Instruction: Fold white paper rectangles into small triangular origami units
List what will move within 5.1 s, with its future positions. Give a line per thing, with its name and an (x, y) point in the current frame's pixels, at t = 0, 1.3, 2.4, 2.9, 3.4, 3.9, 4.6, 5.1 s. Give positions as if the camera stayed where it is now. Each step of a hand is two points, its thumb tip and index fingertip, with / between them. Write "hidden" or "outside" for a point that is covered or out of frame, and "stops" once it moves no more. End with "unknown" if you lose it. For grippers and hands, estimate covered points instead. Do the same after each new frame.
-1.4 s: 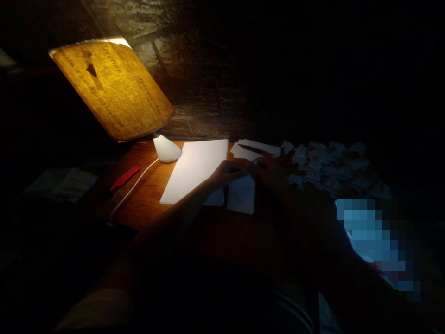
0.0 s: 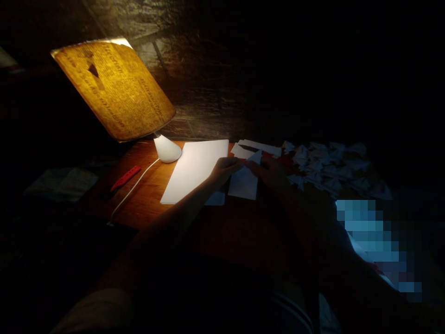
white paper rectangle with creases: (245, 180) (247, 175) (245, 187) (240, 188) (241, 188) (243, 182) (239, 191) (237, 190)
right hand: (245, 162)/(249, 169) (246, 160)/(249, 166) (243, 166)/(250, 171) (245, 167)/(247, 170) (245, 166)/(250, 169) (256, 156)/(259, 164) (244, 168)/(251, 174) (245, 164)/(252, 170)

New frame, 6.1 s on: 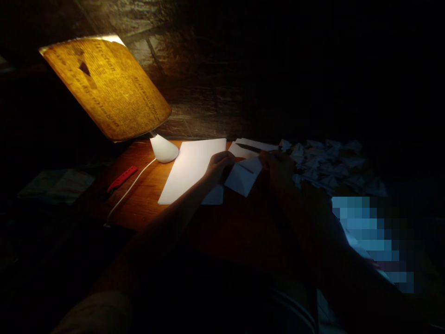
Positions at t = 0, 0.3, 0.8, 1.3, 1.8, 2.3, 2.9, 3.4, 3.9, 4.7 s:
white paper rectangle with creases: (243, 176) (240, 179) (238, 184) (238, 182) (241, 182) (240, 165) (239, 171) (241, 173) (242, 182) (244, 183)
left hand: (236, 158)/(232, 164) (246, 165)/(235, 169) (247, 168)/(235, 172) (242, 165)/(231, 168) (244, 168)/(234, 170) (238, 162)/(235, 158) (233, 157)/(233, 154) (232, 159)/(231, 158) (231, 158)/(233, 164) (240, 157)/(234, 166)
right hand: (260, 150)/(266, 161) (251, 153)/(258, 163) (242, 161)/(250, 168) (248, 156)/(258, 162) (253, 154)/(266, 164) (242, 167)/(248, 171) (239, 173)/(238, 174) (244, 168)/(244, 164) (241, 163)/(247, 173) (240, 162)/(248, 171)

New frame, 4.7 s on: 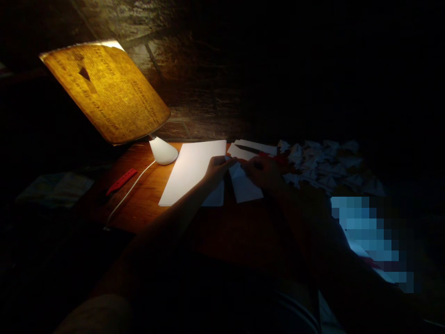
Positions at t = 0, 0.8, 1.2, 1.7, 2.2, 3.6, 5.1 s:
white paper rectangle with creases: (243, 184) (240, 176) (238, 179) (242, 179) (237, 179) (247, 155) (242, 158)
left hand: (239, 158)/(233, 167) (235, 157)/(239, 153) (237, 158)/(232, 160) (240, 167)/(237, 161) (237, 164)/(233, 160) (239, 163)/(234, 157) (238, 161)/(236, 154)
right hand: (239, 163)/(247, 172) (241, 161)/(248, 171) (237, 166)/(246, 173) (239, 165)/(248, 172) (236, 168)/(245, 173) (254, 151)/(264, 164) (250, 162)/(248, 154)

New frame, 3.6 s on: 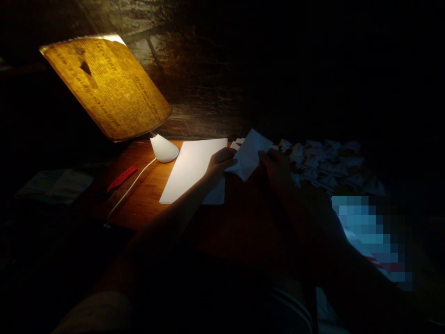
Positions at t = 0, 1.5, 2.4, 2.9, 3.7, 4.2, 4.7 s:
white paper rectangle with creases: (249, 154) (244, 157) (242, 164) (240, 171) (240, 173) (242, 171) (241, 169)
left hand: (240, 162)/(235, 156) (239, 160)/(237, 153) (241, 156)/(237, 156) (246, 160)/(241, 163) (243, 160)/(235, 167) (240, 155)/(230, 165) (238, 153)/(230, 163)
right hand: (256, 150)/(265, 163) (251, 160)/(249, 153) (251, 158)/(250, 159) (245, 162)/(249, 165) (247, 162)/(248, 164) (249, 159)/(254, 166) (249, 157)/(252, 165)

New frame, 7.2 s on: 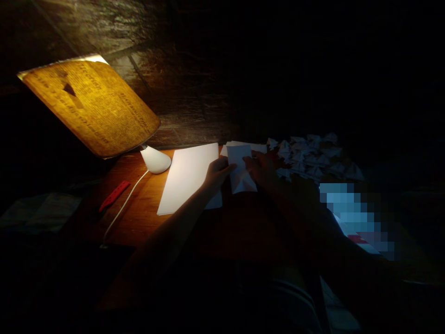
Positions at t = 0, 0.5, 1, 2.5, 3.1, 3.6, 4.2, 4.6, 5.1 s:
white paper rectangle with creases: (241, 169) (233, 159) (230, 175) (234, 172) (236, 171) (238, 177) (239, 175) (236, 172) (235, 170)
left hand: (238, 165)/(234, 166) (234, 160)/(230, 164) (236, 166)/(234, 169) (230, 157)/(227, 166) (234, 160)/(228, 168) (240, 165)/(237, 169) (241, 166)/(237, 172) (235, 163)/(231, 169) (233, 161)/(228, 170)
right hand: (241, 156)/(244, 160) (247, 150)/(243, 163) (237, 160)/(245, 166) (233, 167)/(235, 164) (235, 165)/(239, 164) (240, 156)/(245, 166) (242, 156)/(249, 165) (238, 158)/(243, 167) (236, 161)/(243, 171)

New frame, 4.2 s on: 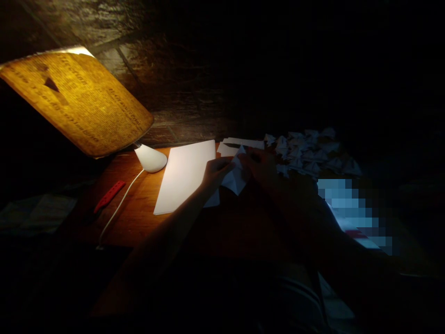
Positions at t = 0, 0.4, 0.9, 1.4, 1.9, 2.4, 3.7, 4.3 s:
white paper rectangle with creases: (236, 173) (233, 169) (232, 167) (231, 169) (233, 171) (236, 179) (239, 183) (233, 172)
left hand: (238, 163)/(234, 169) (231, 160)/(228, 166) (230, 158)/(225, 167) (232, 157)/(226, 167) (234, 160)/(229, 168) (240, 168)/(233, 175) (242, 170)/(232, 178) (233, 160)/(225, 170)
right hand: (239, 153)/(246, 162) (235, 155)/(240, 164) (233, 158)/(240, 168) (230, 160)/(243, 169) (231, 160)/(241, 168) (238, 153)/(247, 164) (246, 150)/(242, 160) (234, 152)/(245, 168)

